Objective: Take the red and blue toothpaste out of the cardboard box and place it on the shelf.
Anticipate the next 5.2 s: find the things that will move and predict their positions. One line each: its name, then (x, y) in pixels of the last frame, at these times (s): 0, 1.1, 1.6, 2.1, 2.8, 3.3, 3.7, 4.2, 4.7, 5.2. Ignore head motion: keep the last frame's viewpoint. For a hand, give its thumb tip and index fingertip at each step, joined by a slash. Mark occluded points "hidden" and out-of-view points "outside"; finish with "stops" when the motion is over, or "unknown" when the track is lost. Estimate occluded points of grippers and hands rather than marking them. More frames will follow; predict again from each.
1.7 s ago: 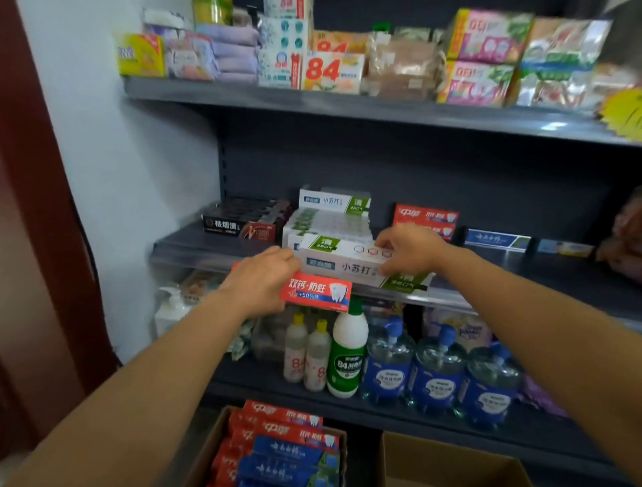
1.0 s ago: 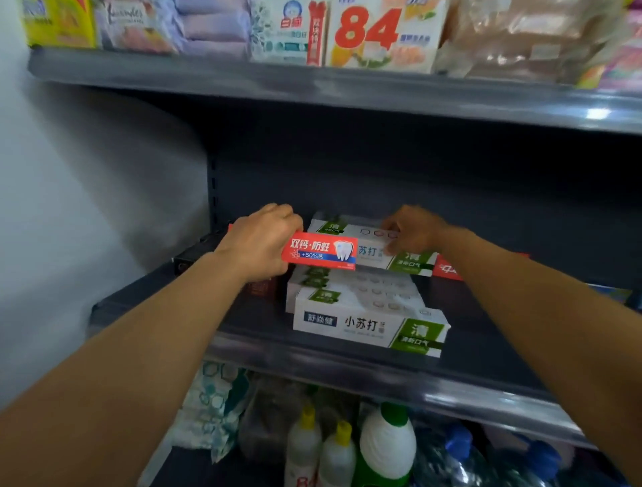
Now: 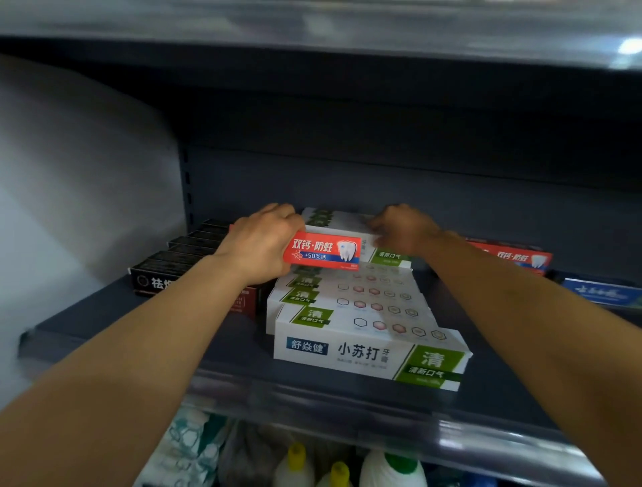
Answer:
white and green toothpaste box: (365, 245) (349, 241) stops
red toothpaste box: (298, 248) (552, 310) (533, 320) (509, 297) (505, 286) stops
left hand: (300, 263)/(301, 230) (549, 330)/(558, 287) (530, 341)/(534, 305) (507, 302)/(508, 277) (496, 290)/(501, 269) (551, 317)/(549, 317) outside outside outside outside
right hand: (376, 242)/(369, 232) outside (637, 345)/(628, 346) (608, 321)/(598, 326) (594, 313)/(590, 319) (638, 333)/(632, 343) outside outside outside outside

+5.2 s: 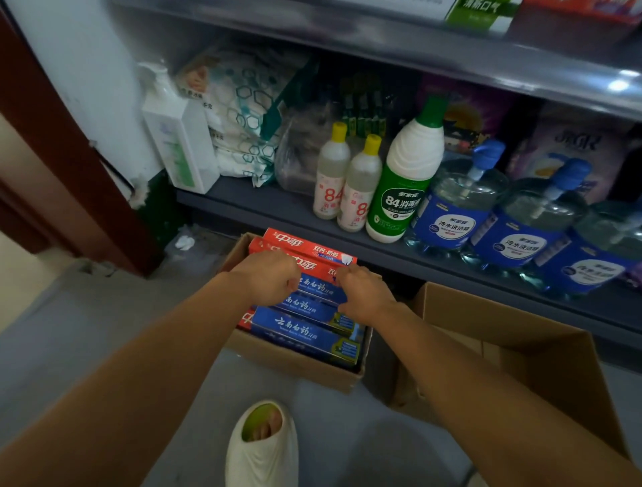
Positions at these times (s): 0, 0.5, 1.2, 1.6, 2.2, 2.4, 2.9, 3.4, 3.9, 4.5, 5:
blue toothpaste box: (316, 287) (332, 273) (365, 261) (398, 258) outside outside outside outside outside outside outside
blue toothpaste box: (306, 307) (306, 307) (313, 311) (333, 297) (554, 226) outside outside outside outside outside outside
left hand: (285, 282)/(287, 291) (287, 288)/(291, 297) (300, 311)/(316, 296) (322, 298)/(339, 275) (531, 230)/(542, 207) outside outside outside outside outside outside
right hand: (342, 302)/(338, 279) (349, 293)/(355, 272) (380, 277)/(384, 256) (419, 273)/(420, 252) outside outside outside outside outside outside outside

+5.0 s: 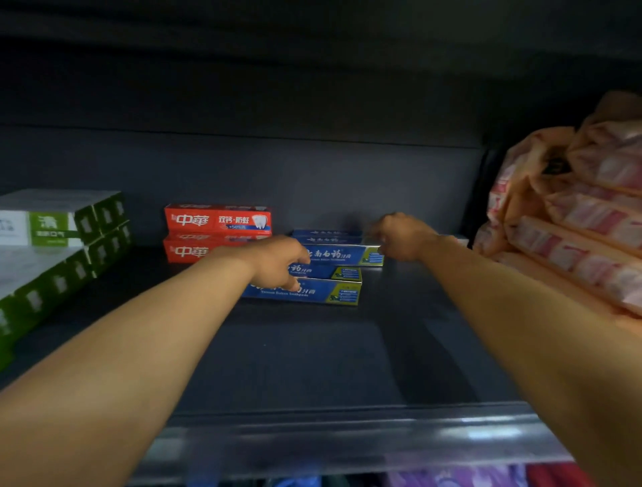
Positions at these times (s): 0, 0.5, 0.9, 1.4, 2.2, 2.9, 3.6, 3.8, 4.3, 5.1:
blue toothpaste box: (302, 283) (341, 273) (342, 264) (346, 263) (339, 257) stops
left hand: (299, 286)/(308, 258) (339, 273)/(341, 250) (341, 262)/(341, 245) (343, 262)/(346, 246) outside unknown
right hand: (382, 247)/(372, 244) (426, 258)/(420, 263) (427, 259)/(420, 265) (423, 261)/(417, 267) outside outside outside outside outside outside

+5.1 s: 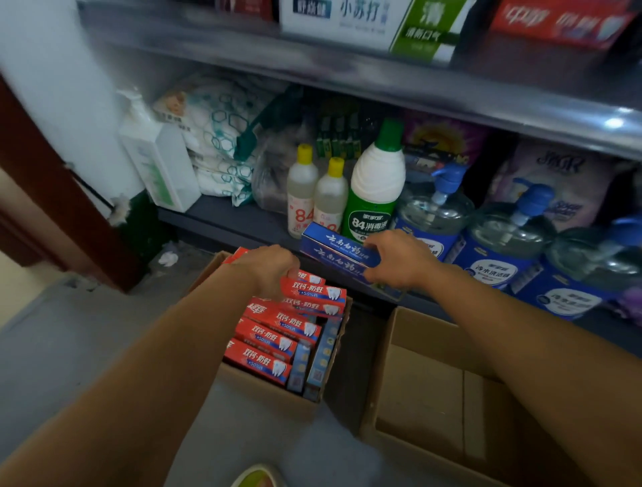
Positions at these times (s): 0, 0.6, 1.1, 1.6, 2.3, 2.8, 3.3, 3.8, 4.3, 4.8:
blue toothpaste box: (351, 259) (640, 162) hidden outside outside outside outside outside outside outside
red toothpaste box: (296, 293) (372, 212) (605, 130) (619, 44) (560, 48) (558, 30) (558, 25) (578, 10) stops
left hand: (282, 298)/(294, 279) (393, 218)/(413, 180) outside outside (576, 30)/(583, 10) (562, 21)/(561, 16) (553, 21)/outside (615, 18)/(624, 13) outside outside
right hand: (363, 275)/(363, 254) (608, 202)/(587, 153) outside outside outside outside outside outside outside outside

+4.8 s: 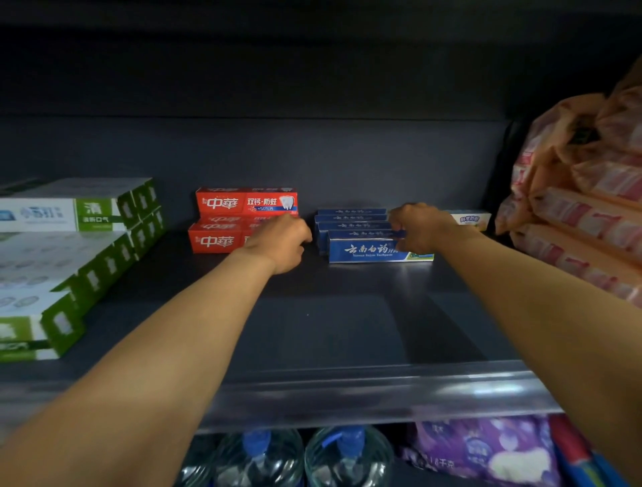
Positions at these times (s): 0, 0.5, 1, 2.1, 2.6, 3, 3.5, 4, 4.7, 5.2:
red toothpaste box: outside outside outside outside outside outside outside outside outside (160, 450)
left hand: (298, 244)/(309, 233) (306, 262)/(315, 252) (264, 410)/(286, 391) outside outside outside outside outside outside unknown
right hand: (397, 245)/(397, 229) (409, 257)/(397, 242) (404, 377)/(386, 382) outside outside outside outside outside outside outside

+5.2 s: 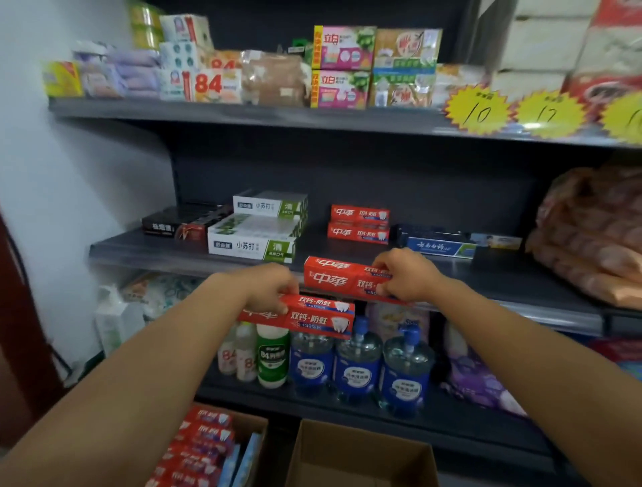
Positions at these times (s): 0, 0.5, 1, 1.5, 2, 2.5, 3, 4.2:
red toothpaste box: (356, 279) (378, 247) (366, 239) (356, 233) (359, 232) stops
red toothpaste box: (297, 313) (321, 262) (318, 224) (309, 225) (315, 226) (342, 234) (357, 246) (362, 242)
left hand: (287, 310)/(298, 300) (317, 256)/(324, 249) (315, 217)/(320, 208) (307, 217)/(311, 210) (313, 220)/(318, 212) (340, 225)/(345, 217) (354, 240)/(358, 236) (357, 236)/(357, 234)
right hand: (378, 291)/(374, 275) (394, 257)/(392, 243) (377, 248)/(374, 232) (369, 240)/(369, 228) (366, 237)/(367, 228) (395, 223)/(395, 223) (409, 228)/(405, 233) (404, 233)/(401, 238)

